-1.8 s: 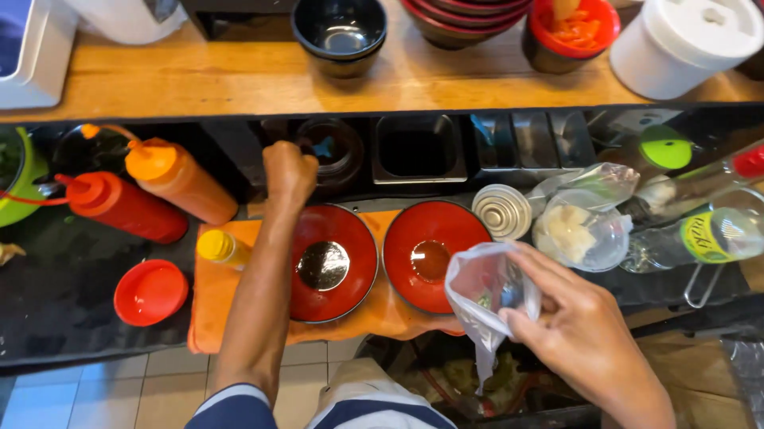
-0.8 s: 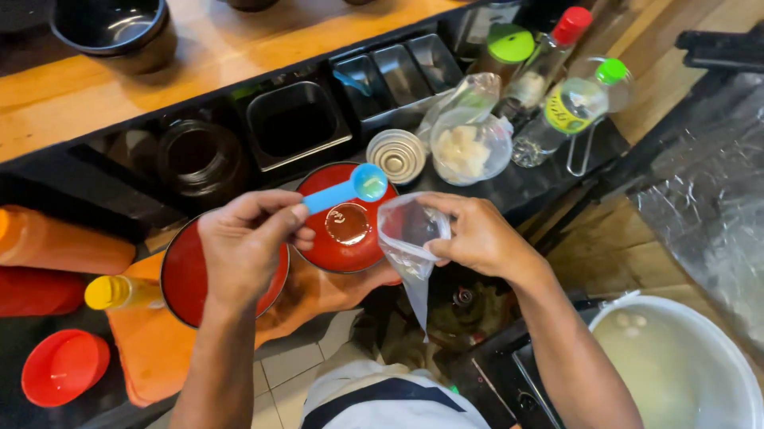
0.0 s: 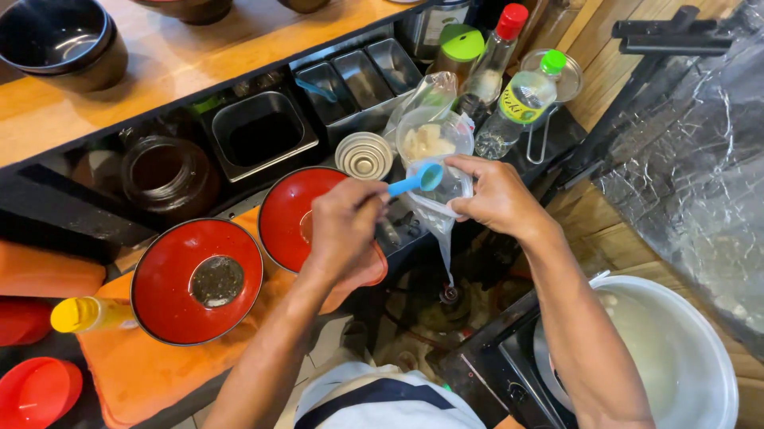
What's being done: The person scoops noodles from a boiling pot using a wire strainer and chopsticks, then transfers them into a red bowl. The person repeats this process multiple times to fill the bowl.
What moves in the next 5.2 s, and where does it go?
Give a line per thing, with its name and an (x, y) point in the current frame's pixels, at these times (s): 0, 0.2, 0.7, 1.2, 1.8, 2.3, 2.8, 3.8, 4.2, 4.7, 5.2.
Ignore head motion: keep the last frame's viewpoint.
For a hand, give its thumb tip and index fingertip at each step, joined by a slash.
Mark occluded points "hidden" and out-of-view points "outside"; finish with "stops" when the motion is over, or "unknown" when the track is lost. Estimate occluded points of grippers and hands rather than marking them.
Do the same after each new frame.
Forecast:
blue measuring spoon: (415, 181) (411, 183) (170, 168) (101, 214) (349, 178) (376, 158) stops
clear plastic bag: (438, 209) (426, 210) (412, 207) (406, 207) (479, 197) (496, 198) (461, 171) (472, 197) (467, 193) (489, 168) (489, 168)
left hand: (378, 194)/(380, 186) (381, 195)/(384, 189) (158, 200)/(151, 194) (99, 235)/(99, 222) (333, 160)/(331, 153) (411, 180)/(416, 172) (356, 194)/(346, 166) (435, 327)/(445, 306) (413, 335)/(420, 314) (410, 353)/(418, 334) (401, 336)/(421, 342)
right hand: (456, 206)/(448, 163) (446, 206)/(436, 166) (452, 204)/(445, 160) (452, 200)/(452, 152) (512, 198)/(515, 150) (509, 215)/(514, 169) (483, 183)/(472, 150) (481, 213)/(513, 210) (490, 195)/(495, 191) (496, 208)/(527, 191) (392, 329)/(408, 302)

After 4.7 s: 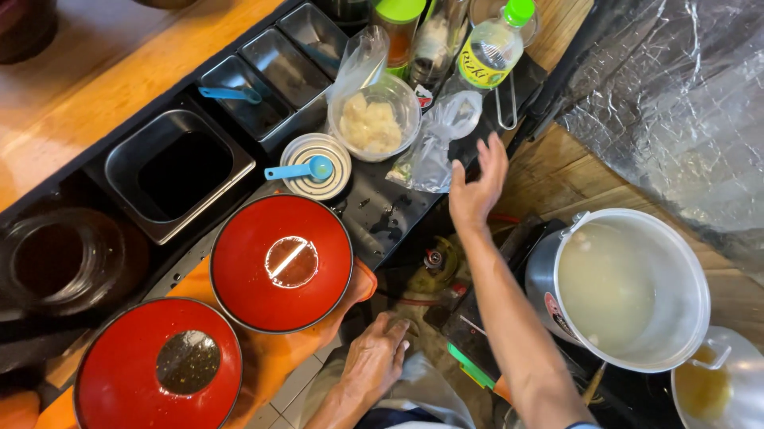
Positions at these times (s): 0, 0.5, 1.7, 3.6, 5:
wire strainer with wooden handle: hidden hidden (553, 312) outside (689, 312)
pair of wooden chopsticks: hidden hidden (526, 296) (615, 283) (632, 295)
left hand: (403, 345)/(405, 324) (390, 325)/(411, 321) (498, 339)/(480, 315) (627, 288)/(627, 286) (656, 308)/(658, 303)
right hand: (453, 167)/(481, 140) (378, 329)/(387, 295) outside outside (761, 380)/outside

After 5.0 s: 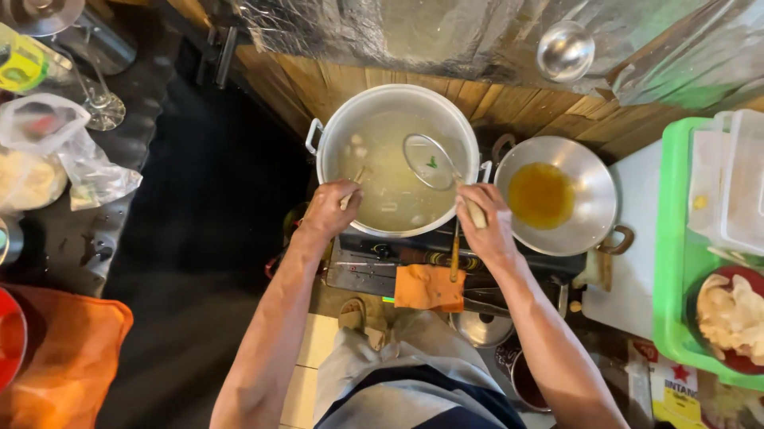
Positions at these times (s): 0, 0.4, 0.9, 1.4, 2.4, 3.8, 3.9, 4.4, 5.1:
wire strainer with wooden handle: (431, 162) (412, 150) (428, 134) (395, 145) (376, 189) (375, 193) (375, 190) (382, 189) (377, 185)
pair of wooden chopsticks: (352, 188) (324, 185) (338, 192) (339, 184) (295, 208) (342, 227) (343, 239) (345, 232) (346, 233)
clump of yellow noodles: hidden hidden hidden hidden (349, 189) (362, 191) (364, 191) (366, 191) (362, 186)
left hand: (357, 192)/(357, 186) (339, 186)/(342, 187) (343, 189)/(347, 185) (341, 181)/(345, 176) (287, 218)/(287, 212) (341, 248)/(342, 238) (341, 248)/(343, 239) (340, 239)/(340, 230) (348, 254)/(348, 245)
right hand: (460, 199)/(462, 189) (439, 181)/(438, 169) (464, 175)/(464, 163) (421, 175)/(419, 162) (448, 178)/(442, 177) (425, 199)/(424, 195) (423, 207)/(422, 199) (447, 198)/(442, 193) (430, 208)/(430, 201)

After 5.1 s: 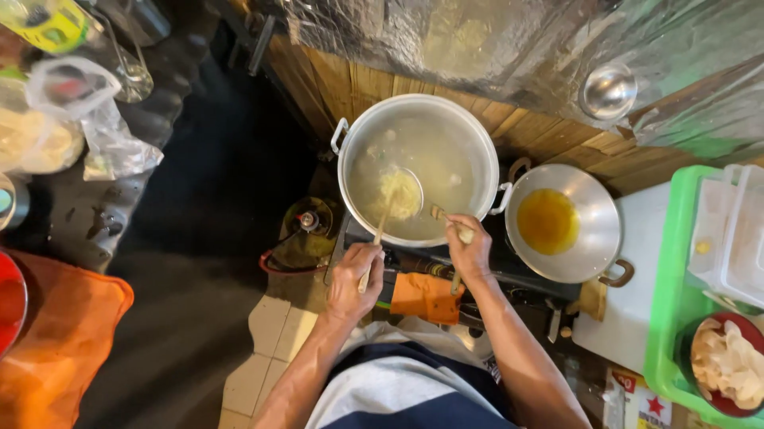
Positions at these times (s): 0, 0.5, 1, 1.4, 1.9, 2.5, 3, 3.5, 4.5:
pair of wooden chopsticks: (378, 237) (387, 240) (384, 254) (381, 249) (354, 235) (376, 246) (380, 245) (378, 234) (382, 247)
left hand: (381, 258)/(382, 249) (386, 261)/(388, 252) (383, 267)/(384, 258) (381, 267)/(382, 259) (336, 248)/(340, 245) (373, 256)/(374, 249) (379, 270)/(382, 258) stops
right hand: (458, 223)/(458, 216) (471, 219)/(468, 215) (468, 227)/(466, 221) (475, 227)/(473, 222) (492, 226)/(490, 223) (457, 229)/(458, 222) (481, 221)/(483, 220) (477, 221)/(477, 219) (481, 211)/(481, 211)

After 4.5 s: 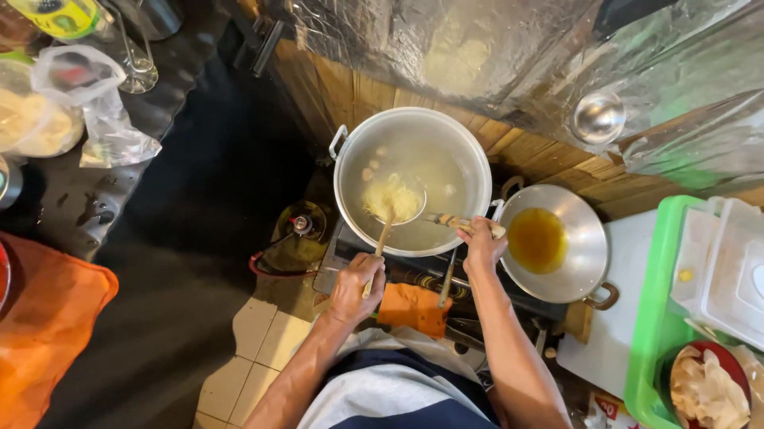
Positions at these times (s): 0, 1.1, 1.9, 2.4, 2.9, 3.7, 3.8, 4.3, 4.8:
wire strainer with wooden handle: (401, 199) (396, 193) (413, 179) (402, 210) stops
pair of wooden chopsticks: (380, 247) (360, 243) (327, 232) (368, 237) (365, 243) (397, 186) (398, 185) (402, 177) (396, 173)
clump of yellow noodles: (392, 199) (387, 193) (406, 173) (399, 209) (397, 201) (400, 209) (401, 208) (397, 206) (393, 202)
left hand: (379, 269)/(382, 258) (361, 251)/(363, 243) (276, 258)/(282, 256) (372, 256)/(373, 247) (368, 258)/(369, 248) (393, 191)/(399, 188) (393, 186)/(398, 183) (388, 178)/(392, 175) (383, 174)/(386, 173)
right hand: (478, 218)/(477, 217) (474, 216)/(472, 212) (526, 243)/(524, 237) (457, 230)/(455, 224) (478, 233)/(475, 229) (473, 240)/(469, 236) stops

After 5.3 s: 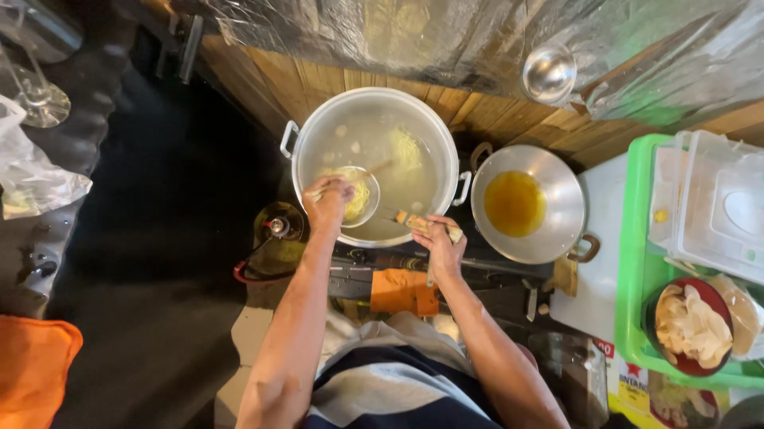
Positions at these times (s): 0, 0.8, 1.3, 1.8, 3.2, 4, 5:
wire strainer with wooden handle: (357, 197) (357, 199) (352, 197) (349, 193) (349, 201) (349, 193) (341, 194)
pair of wooden chopsticks: (353, 179) (359, 179) (310, 190) (316, 243) (313, 264) (369, 196) (310, 238)
clump of yellow noodles: (353, 195) (346, 190) (339, 194) (338, 198) (339, 200) (336, 188) (332, 196)
left hand: (336, 179)/(340, 176) (344, 181)/(348, 176) (303, 201)/(305, 193) (317, 253)/(317, 246) (321, 272)/(321, 264) (358, 198)/(364, 193) (320, 261)/(318, 255)
right hand: (434, 224)/(430, 219) (433, 224)/(429, 219) (434, 223)/(432, 218) (420, 217)/(415, 211) (425, 218)/(422, 213) (419, 218)/(418, 213) (425, 208)/(423, 206)

